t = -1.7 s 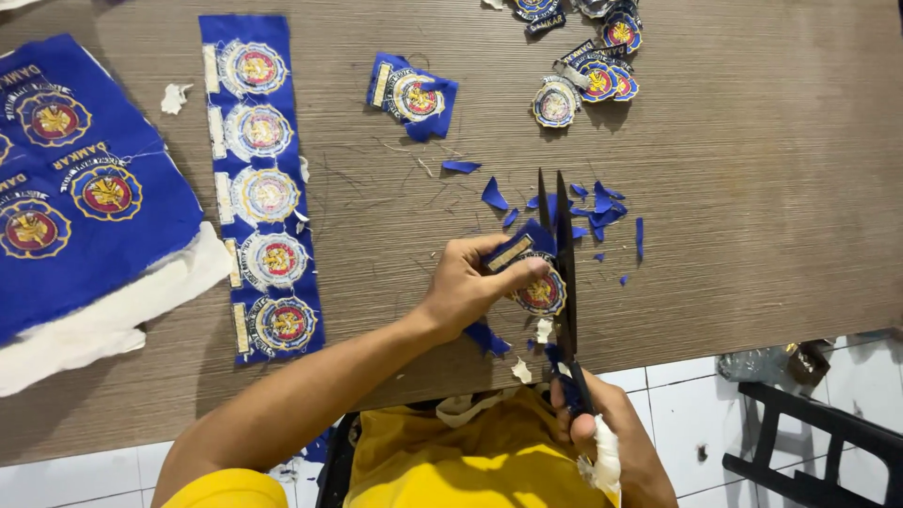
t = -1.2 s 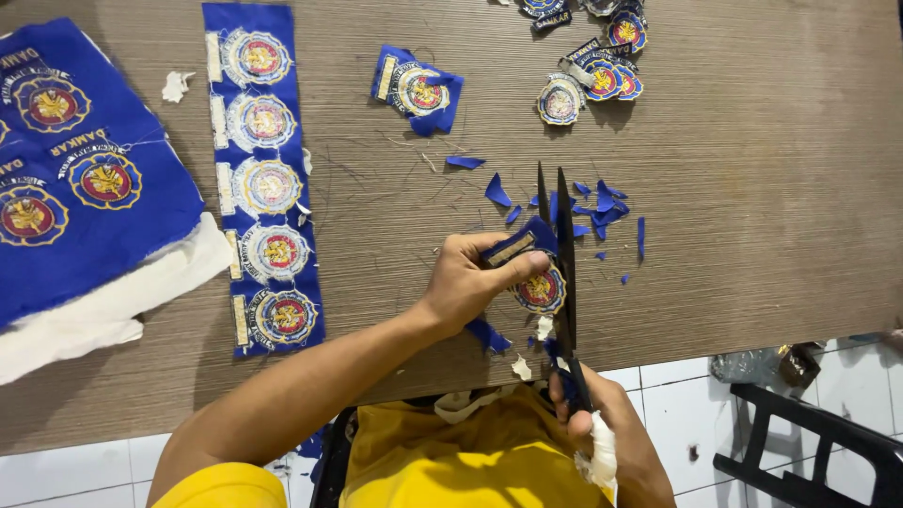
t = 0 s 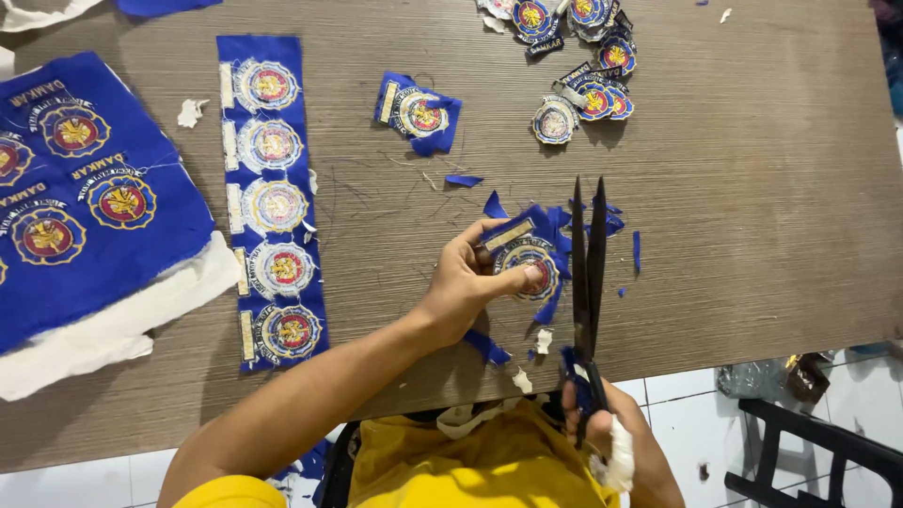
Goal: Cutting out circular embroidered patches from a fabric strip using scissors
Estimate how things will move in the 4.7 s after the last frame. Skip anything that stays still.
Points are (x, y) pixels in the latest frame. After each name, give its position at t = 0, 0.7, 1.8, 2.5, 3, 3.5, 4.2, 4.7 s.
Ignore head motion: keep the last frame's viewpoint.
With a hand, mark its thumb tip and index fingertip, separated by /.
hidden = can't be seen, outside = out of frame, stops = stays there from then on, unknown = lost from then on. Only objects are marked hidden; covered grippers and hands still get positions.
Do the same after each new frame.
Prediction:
large black scissors: (586, 343) (575, 355) (570, 352) (569, 351) (575, 352) stops
round embroidered patch with label: (525, 258) (518, 270) (517, 271) (517, 272) (513, 274) (515, 274) (520, 286) (517, 284)
left hand: (535, 275)/(520, 234) (534, 269)/(502, 287) (534, 269)/(516, 285) (533, 271)/(518, 284) (535, 271)/(514, 286) (533, 272)/(521, 285) (540, 286)/(536, 287) (537, 286)/(509, 297)
right hand: (604, 420)/(565, 402) (608, 437)/(579, 425) (584, 425)/(576, 427) (601, 431)/(575, 430) (594, 423)/(594, 433) (612, 449)/(591, 437) (603, 450)/(593, 436) (595, 423)/(596, 433)

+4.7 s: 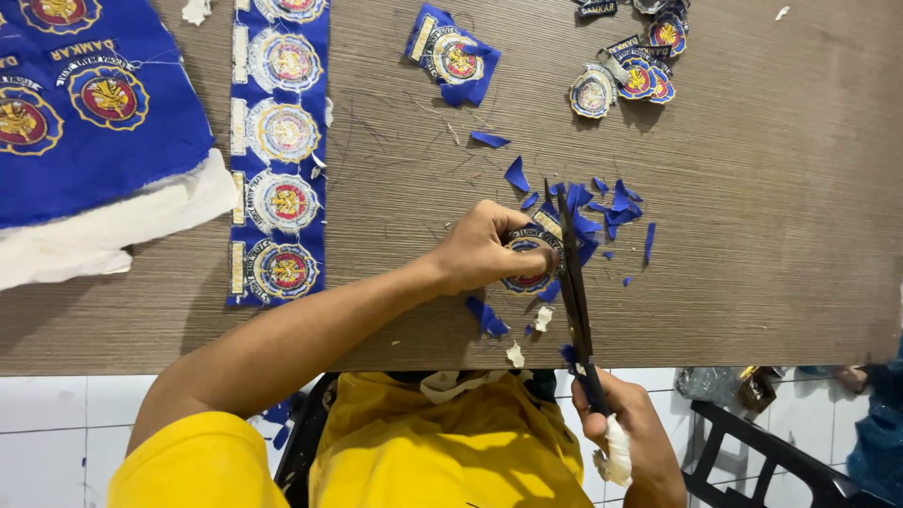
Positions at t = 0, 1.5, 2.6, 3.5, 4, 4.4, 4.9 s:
round embroidered patch with label: (535, 254) (540, 248) (553, 268) (552, 285) (543, 288) stops
left hand: (555, 259)/(525, 266) (550, 224)/(508, 247) (554, 233)/(553, 231) (561, 253)/(561, 245) (559, 253)/(554, 252) (560, 251)/(554, 252) (560, 249)/(562, 248)
right hand: (589, 404)/(584, 413) (591, 421)/(559, 400) (620, 427)/(555, 402) (609, 429)/(560, 407) (602, 425)/(560, 407) (592, 421)/(567, 411) (575, 401)/(571, 413)

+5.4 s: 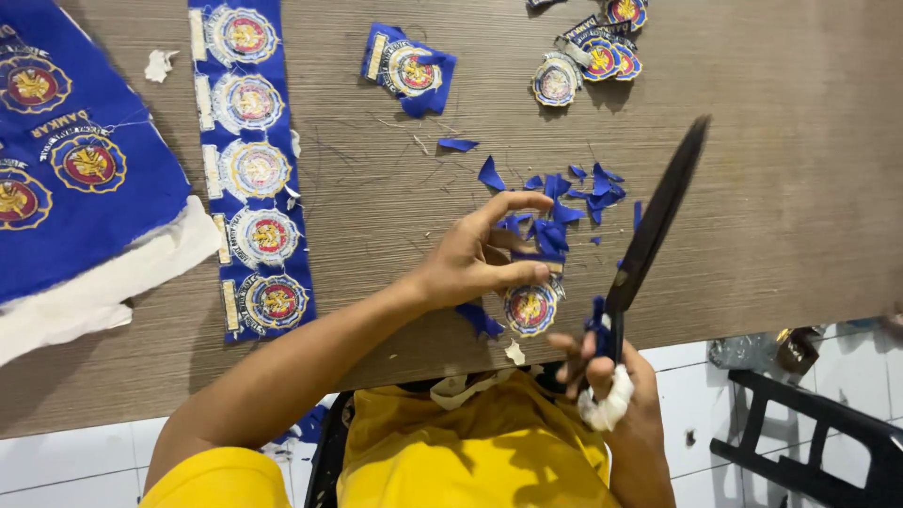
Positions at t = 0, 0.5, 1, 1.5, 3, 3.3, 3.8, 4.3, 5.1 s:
large black scissors: (624, 288) (663, 247) (632, 274) (598, 356) (597, 355) (597, 353) (598, 352) (585, 338) (588, 337)
round embroidered patch with label: (532, 298) (554, 284) (516, 254) (515, 258) (512, 256) (510, 256) (514, 262) stops
left hand: (549, 277)/(552, 211) (545, 296)/(503, 285) (541, 265)/(542, 249) (541, 252)/(535, 253) (538, 261)/(515, 215) (540, 260)/(515, 217) (535, 246)/(535, 251) (540, 255)/(538, 261) (536, 259)/(539, 260)
right hand: (600, 344)/(588, 352) (560, 308)/(585, 313) (585, 341)/(585, 329) (659, 451)/(608, 449) (607, 438)/(629, 443) (601, 434)/(632, 446) (616, 437)/(629, 439) (594, 410)/(603, 416) (587, 401)/(609, 418)

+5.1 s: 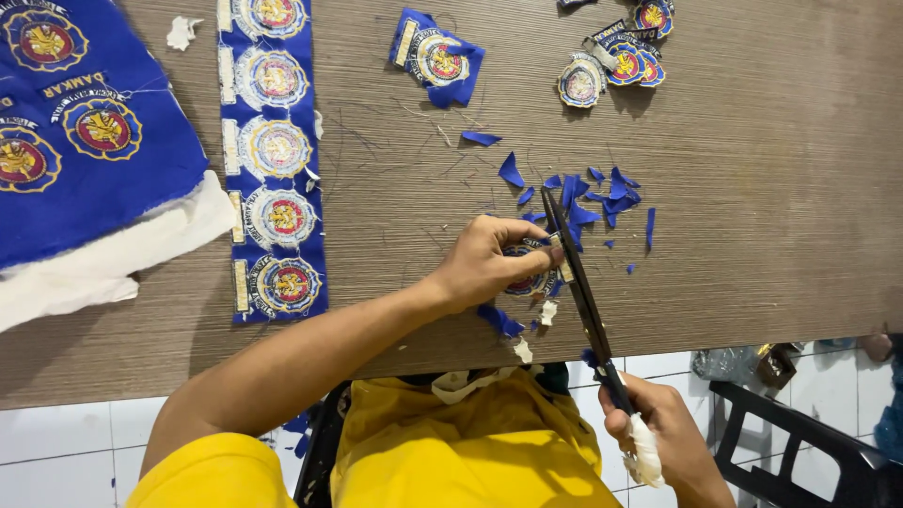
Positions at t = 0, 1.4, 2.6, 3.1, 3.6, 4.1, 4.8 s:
round embroidered patch with label: (533, 264) (530, 230) (525, 232) (526, 233) (530, 231) (539, 213) (540, 217)
left hand: (557, 257)/(559, 258) (557, 252)/(536, 228) (545, 258)/(520, 210) (543, 263)/(520, 212) (561, 272)/(525, 210) (542, 217)/(535, 207) (545, 225)/(537, 212)
right hand: (594, 402)/(614, 419) (604, 425)/(602, 425) (588, 408)/(606, 419) (599, 415)/(612, 421) (606, 420)/(613, 418) (651, 426)/(595, 410) (602, 412)/(597, 403)

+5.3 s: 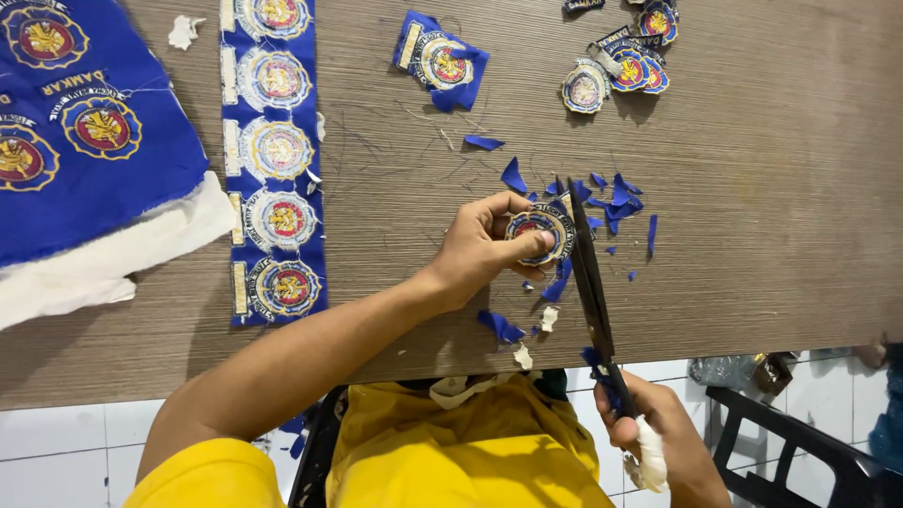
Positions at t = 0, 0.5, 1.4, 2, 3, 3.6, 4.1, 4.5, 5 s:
large black scissors: (600, 334) (599, 339) (620, 303) (633, 292) (628, 300) (699, 241) (690, 227) (644, 298) (590, 340)
round embroidered patch with label: (542, 233) (538, 214) (531, 214) (542, 220) (548, 236) (565, 273) (577, 273) (544, 219) (531, 229)
left hand: (548, 239)/(534, 217) (540, 217)/(532, 211) (546, 237)/(544, 208) (545, 242)/(555, 206) (522, 243)/(555, 242) (572, 292)/(594, 230) (561, 276)/(569, 261) (537, 229)/(533, 198) (544, 230)/(542, 220)
right hand: (631, 426)/(603, 414) (594, 419)/(606, 412) (597, 380)/(664, 379) (611, 362)/(689, 365) (609, 378)/(607, 375) (584, 303)/(611, 310) (607, 287)/(625, 297) (647, 393)/(597, 358) (627, 422)/(574, 395)

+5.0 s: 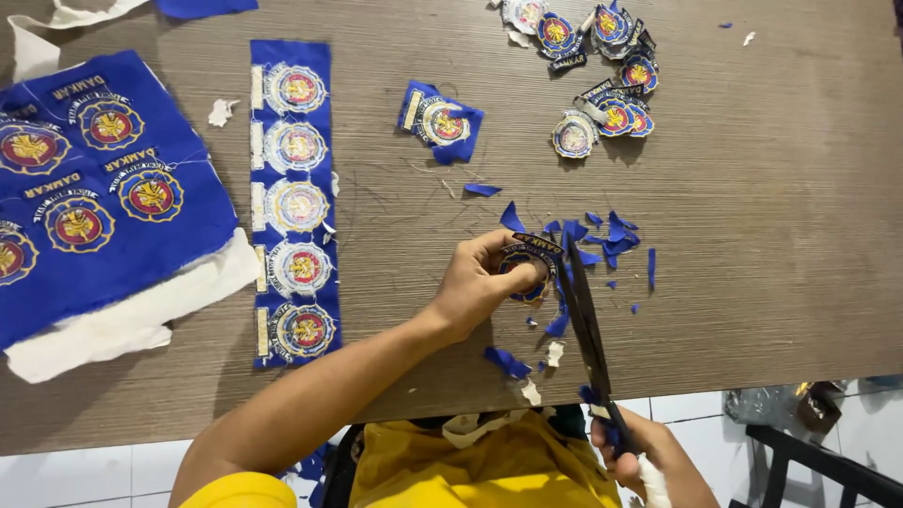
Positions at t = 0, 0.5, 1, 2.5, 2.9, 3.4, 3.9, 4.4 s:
large black scissors: (597, 374) (587, 371) (586, 364) (592, 361) (586, 360) (583, 366) (611, 338) (599, 329)
round embroidered patch with label: (528, 268) (527, 271) (529, 277) (530, 287) (528, 288) (532, 283) (527, 279) (530, 267)
left hand: (540, 269)/(538, 260) (547, 272)/(534, 265) (549, 278)/(545, 278) (544, 276)/(528, 295) (539, 273)/(520, 297) (539, 268)/(527, 290) (544, 284)/(546, 271) (530, 242)/(500, 274)
right hand: (636, 457)/(586, 431) (609, 449)/(588, 445) (593, 430)/(585, 436) (595, 429)/(596, 430) (600, 436)/(595, 438) (616, 452)/(571, 444) (622, 418)/(593, 414) (606, 381)/(595, 402)

